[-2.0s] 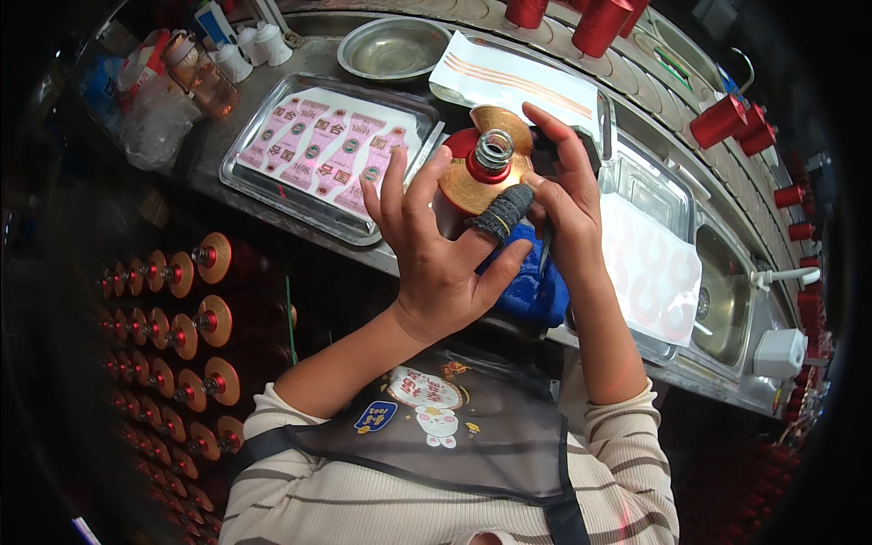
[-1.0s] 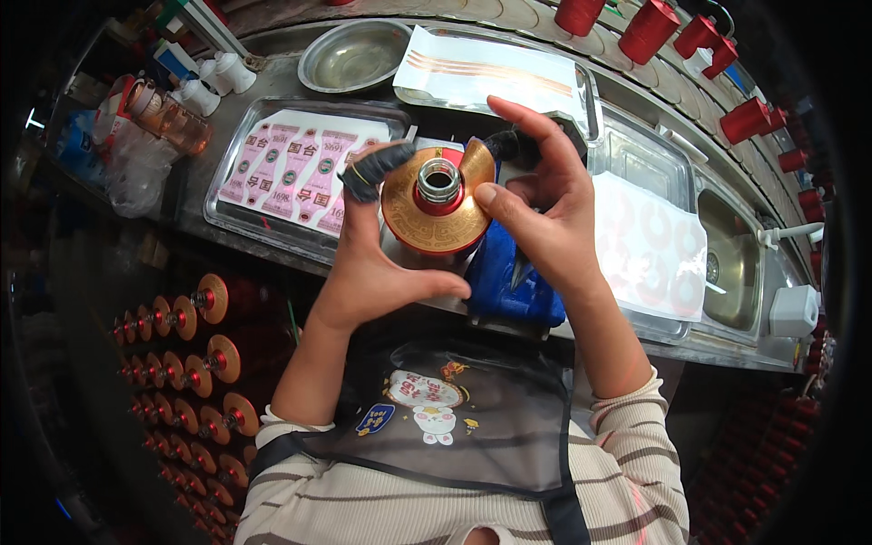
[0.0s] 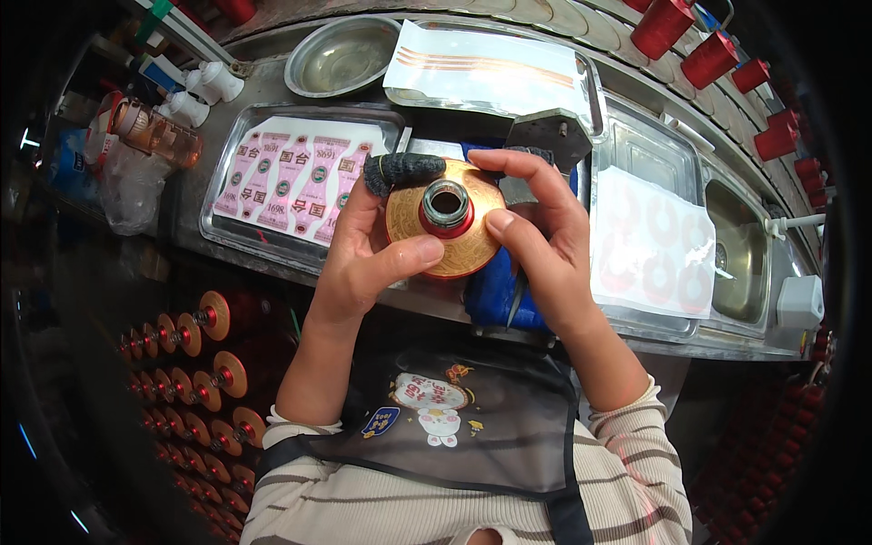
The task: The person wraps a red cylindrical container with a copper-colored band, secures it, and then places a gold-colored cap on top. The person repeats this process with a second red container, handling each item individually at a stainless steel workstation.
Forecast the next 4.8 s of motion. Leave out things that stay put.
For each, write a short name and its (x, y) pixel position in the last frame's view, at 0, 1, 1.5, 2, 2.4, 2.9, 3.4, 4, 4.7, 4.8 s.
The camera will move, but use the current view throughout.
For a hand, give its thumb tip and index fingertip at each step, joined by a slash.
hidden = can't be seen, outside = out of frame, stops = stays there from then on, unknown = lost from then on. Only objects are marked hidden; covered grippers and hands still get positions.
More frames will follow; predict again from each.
red cylindrical bottle: (444, 225) (441, 226) (443, 222) (443, 220) (444, 220) (449, 221) (450, 220) (466, 219) (475, 216) (473, 213)
gold ring-shaped decal: (444, 223) (441, 226) (443, 222) (443, 220) (444, 219) (451, 220) (454, 215) (476, 207) stops
dark blue scraper: (518, 293) (512, 302) (505, 288) (518, 284) (556, 232) (549, 193) (555, 217) (534, 242) (516, 266) (482, 286)
left hand: (432, 246)/(430, 160) (436, 252)/(427, 167) (428, 249)/(424, 169) (428, 247)/(424, 169) (437, 240)/(430, 163) (455, 237)/(446, 166) (461, 239)/(450, 163) (506, 264)/(445, 173) (521, 250)/(441, 178) (524, 259)/(433, 176)
right hand: (484, 227)/(484, 160) (477, 225)/(468, 176) (456, 246)/(464, 172) (464, 238)/(466, 176) (565, 151)/(529, 146) (530, 187)/(543, 157) (539, 203)/(560, 179) (531, 259)/(521, 253) (513, 277)/(494, 265) (500, 290)/(477, 285)

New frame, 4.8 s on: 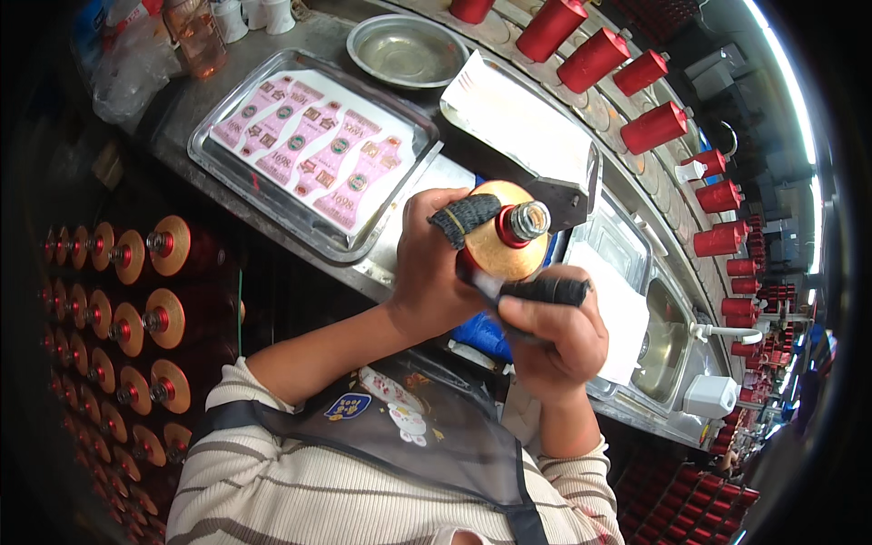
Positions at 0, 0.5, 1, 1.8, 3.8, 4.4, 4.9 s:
red cylindrical bottle: (496, 238) (483, 239) (490, 231) (482, 235) (441, 229) (463, 242) (489, 235)
gold ring-shaped decal: (505, 232) (498, 234) (506, 223) (506, 224) (438, 212) (459, 234) (493, 233)
dark blue scraper: (504, 300) (534, 285) (531, 277) (535, 283) (547, 250) (534, 209) (546, 170)
left hand: (518, 290)/(482, 196) (492, 293)/(454, 181) (505, 288)/(476, 181) (493, 286)/(489, 175) (435, 270)/(419, 170) (462, 304)/(442, 177) (469, 293)/(485, 175)
right hand: (508, 309)/(512, 297) (506, 292)/(528, 278) (503, 281)/(525, 268) (509, 281)/(532, 272) (539, 248)/(552, 232) (522, 201)/(534, 182) (523, 165)/(534, 150)

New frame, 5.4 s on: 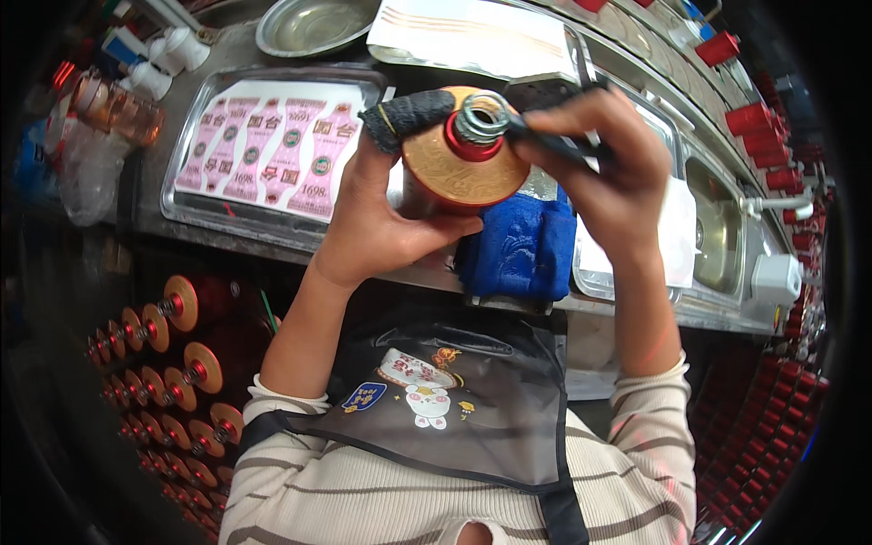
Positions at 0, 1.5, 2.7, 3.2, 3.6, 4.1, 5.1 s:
red cylindrical bottle: (458, 163) (399, 142) (370, 120) (368, 154) (352, 159) (379, 149) (432, 166)
gold ring-shaped decal: (466, 150) (371, 108) (365, 91) (353, 140) (341, 133) (347, 114) (434, 154)
dark blue scraper: (556, 142) (364, 137) hidden hidden hidden (348, 152) hidden
left hand: (463, 224)/(433, 106) (441, 176)/(399, 104) (398, 139)/(337, 84) (366, 192)/(348, 90) (369, 185)/(319, 116) (371, 168)/(324, 119) (456, 221)/(390, 105)
right hand: (540, 159)/(537, 130) (398, 245)/(410, 226) (445, 193)/(469, 141) (424, 217)/(441, 124) (410, 209)/(433, 145) (380, 240)/(370, 206) (455, 230)/(481, 136)

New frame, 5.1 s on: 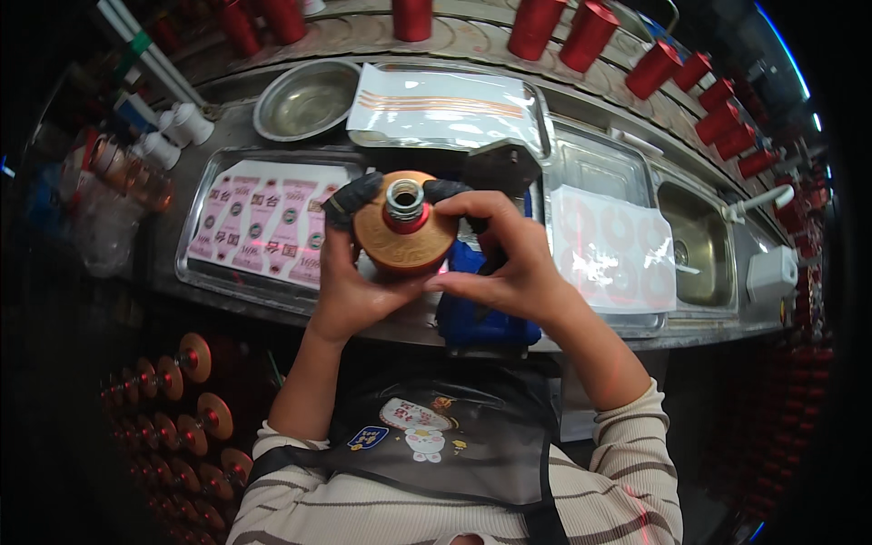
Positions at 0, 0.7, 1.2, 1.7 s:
red cylindrical bottle: (405, 234) (409, 226) (502, 274) (498, 258)
left hand: (432, 280)/(367, 185) (443, 259)/(377, 194) (546, 247)/(482, 210) (535, 234)/(468, 205)
right hand: (429, 287)/(439, 203) (393, 351)/(384, 328) (508, 350)/(548, 281) (503, 343)/(536, 268)

